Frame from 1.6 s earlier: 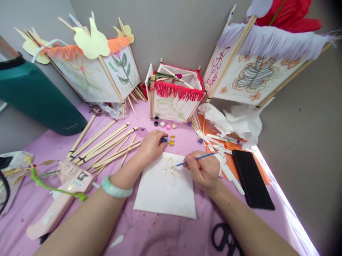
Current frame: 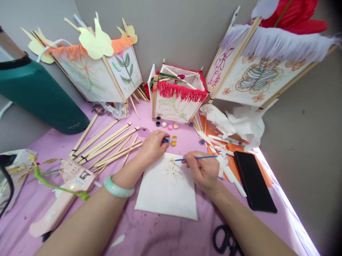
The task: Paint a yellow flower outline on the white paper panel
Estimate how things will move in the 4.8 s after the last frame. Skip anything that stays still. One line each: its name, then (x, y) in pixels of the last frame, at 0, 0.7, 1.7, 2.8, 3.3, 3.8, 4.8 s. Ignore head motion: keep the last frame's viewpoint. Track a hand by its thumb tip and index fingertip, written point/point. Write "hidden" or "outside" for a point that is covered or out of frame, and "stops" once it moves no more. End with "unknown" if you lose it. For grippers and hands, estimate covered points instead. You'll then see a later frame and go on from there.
blue paintbrush: (194, 159) (193, 162) (195, 161) (193, 165) (196, 164) (197, 165) (197, 169)
right hand: (189, 156)/(184, 163) (186, 160)/(182, 166) (190, 159)/(185, 163) (186, 164)/(182, 169) (191, 163)/(184, 170) (194, 163)/(185, 167) (192, 168)/(185, 173)

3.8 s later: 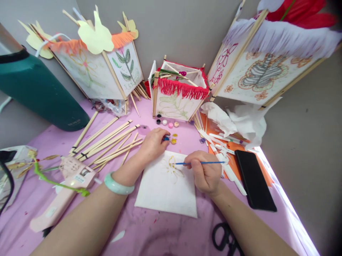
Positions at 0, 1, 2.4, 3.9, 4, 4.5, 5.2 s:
blue paintbrush: (198, 163) (198, 167) (199, 149) (201, 156) stops
left hand: (167, 141)/(170, 136) (167, 141)/(170, 136) (170, 143)/(176, 142) (170, 142)/(174, 139) stops
right hand: (194, 161)/(186, 165) (193, 166)/(186, 171) (196, 147)/(190, 153) (199, 151)/(198, 165) (198, 151)/(197, 165) (198, 152)/(196, 164) (195, 153)/(193, 166)

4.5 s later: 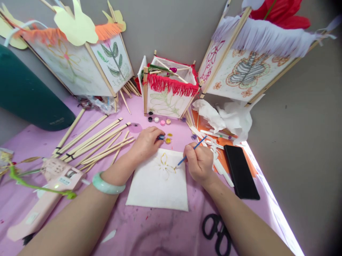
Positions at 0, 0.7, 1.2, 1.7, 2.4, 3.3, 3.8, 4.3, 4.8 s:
blue paintbrush: (191, 152) (189, 152) (186, 153) (183, 154) (187, 153) (191, 145) (196, 143) (193, 154) (190, 155)
right hand: (188, 148)/(186, 160) (185, 149)/(183, 162) (182, 151)/(178, 162) (179, 153)/(175, 162) (184, 150)/(178, 159) (187, 143)/(181, 146) (193, 142)/(186, 146) (190, 150)/(183, 160) (187, 151)/(180, 162)

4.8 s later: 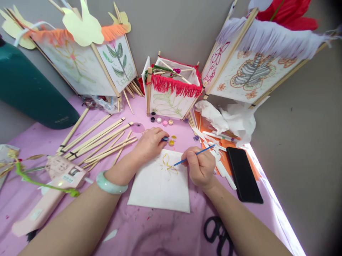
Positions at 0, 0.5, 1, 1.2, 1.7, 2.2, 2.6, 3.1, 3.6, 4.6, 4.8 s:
right hand: (190, 152)/(183, 163) (187, 153)/(183, 165) (188, 153)/(185, 166) (189, 154)/(186, 167) (189, 153)/(189, 166) (192, 152)/(193, 166) (188, 154)/(188, 167) (186, 155)/(183, 167) (192, 151)/(187, 162) stops

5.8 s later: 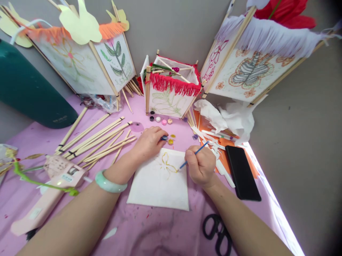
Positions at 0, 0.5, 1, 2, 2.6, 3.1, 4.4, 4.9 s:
blue paintbrush: (192, 156) (189, 156) (187, 155) (191, 144) (194, 144) (192, 154) (187, 159) (191, 157)
right hand: (189, 152)/(187, 162) (185, 153)/(182, 164) (182, 154)/(179, 164) (186, 144)/(182, 147) (191, 143)/(183, 147) (188, 152)/(181, 162) (182, 157)/(182, 170) (187, 156)/(182, 166)

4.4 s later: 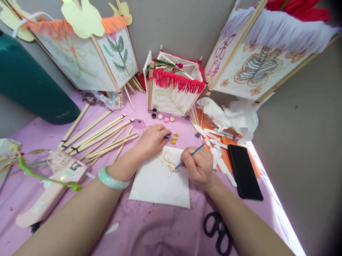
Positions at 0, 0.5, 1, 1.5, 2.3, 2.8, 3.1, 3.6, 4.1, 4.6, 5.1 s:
blue paintbrush: (189, 156) (194, 155) (191, 158) (186, 162) (182, 159) (182, 157) (183, 156) (184, 154) (195, 146) (200, 141) (198, 143)
right hand: (184, 155)/(184, 167) (189, 154)/(185, 164) (186, 158)/(183, 168) (180, 160)/(180, 171) (178, 156)/(177, 168) (177, 155)/(176, 165) (178, 154)/(175, 163) (181, 152)/(177, 161) (192, 144)/(185, 151) (198, 140)/(190, 143) (193, 141)/(186, 145)

